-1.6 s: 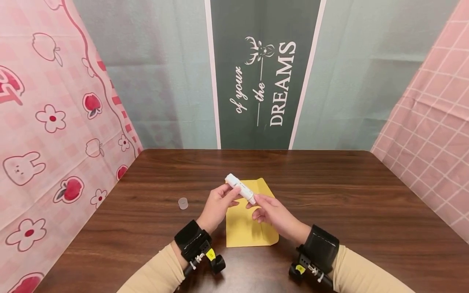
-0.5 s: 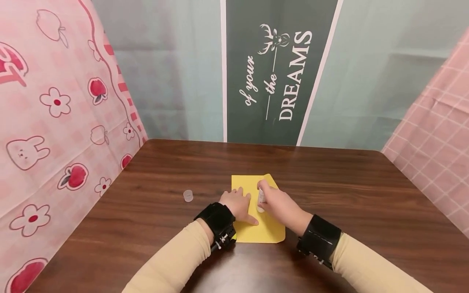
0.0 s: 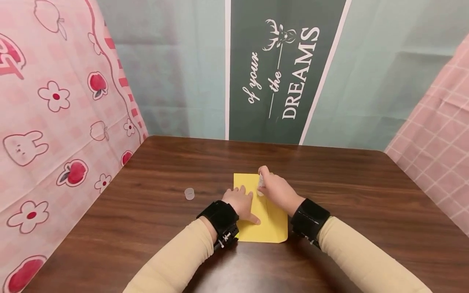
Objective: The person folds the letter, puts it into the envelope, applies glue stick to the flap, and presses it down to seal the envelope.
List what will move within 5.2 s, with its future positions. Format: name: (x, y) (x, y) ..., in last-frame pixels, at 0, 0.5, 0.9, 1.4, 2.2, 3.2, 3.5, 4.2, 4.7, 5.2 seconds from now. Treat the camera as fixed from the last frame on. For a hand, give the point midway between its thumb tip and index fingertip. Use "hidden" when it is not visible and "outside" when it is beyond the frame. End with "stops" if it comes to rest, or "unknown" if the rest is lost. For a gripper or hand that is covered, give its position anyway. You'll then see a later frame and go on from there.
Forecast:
white glue stick: (262, 183) (263, 201) (261, 182) (264, 197) (263, 194) (261, 184) (263, 195) (279, 184) (273, 181) (270, 188)
left hand: (260, 210) (259, 211) (259, 211) (259, 212) (259, 211) (259, 211) (260, 211) (259, 211) (275, 185) (275, 183)
right hand: (263, 185) (265, 202) (263, 185) (265, 198) (264, 195) (265, 186) (265, 196) (286, 184) (281, 187) (277, 191)

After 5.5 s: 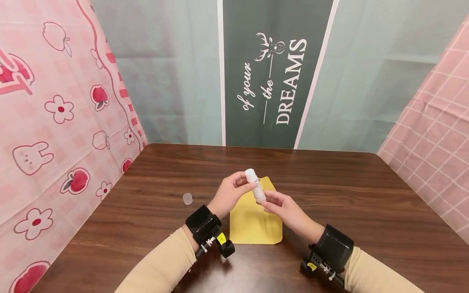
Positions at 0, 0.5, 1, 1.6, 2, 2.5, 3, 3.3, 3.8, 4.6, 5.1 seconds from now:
white glue stick: (256, 186) (219, 176) (195, 177) (190, 181) stops
left hand: (260, 182) (223, 173) (199, 174) (192, 179) (192, 180) (197, 168) (241, 194) (249, 211) (252, 215) (257, 217) (257, 216)
right hand: (265, 200) (268, 206) (269, 207) (269, 208) (268, 209) (270, 207) (281, 202) (289, 202) (277, 207) (265, 216) (262, 206)

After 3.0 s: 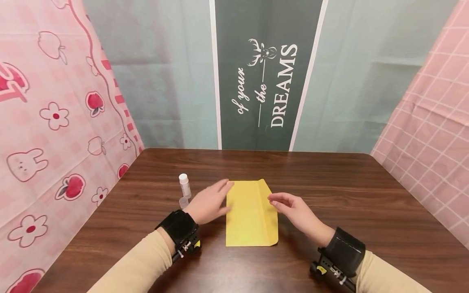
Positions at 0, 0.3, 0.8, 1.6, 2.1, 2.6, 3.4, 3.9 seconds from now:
left hand: (236, 196) (245, 213) (248, 217) stops
right hand: (275, 203) (283, 203) (271, 209) (260, 218) (257, 207) (262, 226) (255, 203) (260, 224)

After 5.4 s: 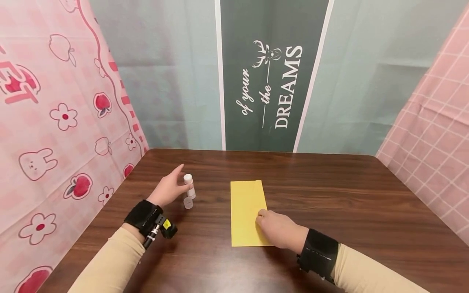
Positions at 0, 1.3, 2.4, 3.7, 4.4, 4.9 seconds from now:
white glue stick: (190, 186) (252, 189) stops
left hand: (192, 176) (257, 188) stops
right hand: (268, 229) (262, 202) (265, 205) stops

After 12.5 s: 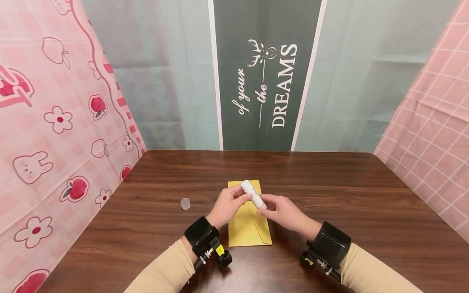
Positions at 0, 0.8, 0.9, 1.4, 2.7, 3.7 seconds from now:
clear plastic glue cap: (185, 203) (185, 203) (185, 203) (185, 203) (185, 204) (209, 190)
left hand: (258, 195) (257, 196) (258, 196) (258, 196) (189, 201) (218, 190)

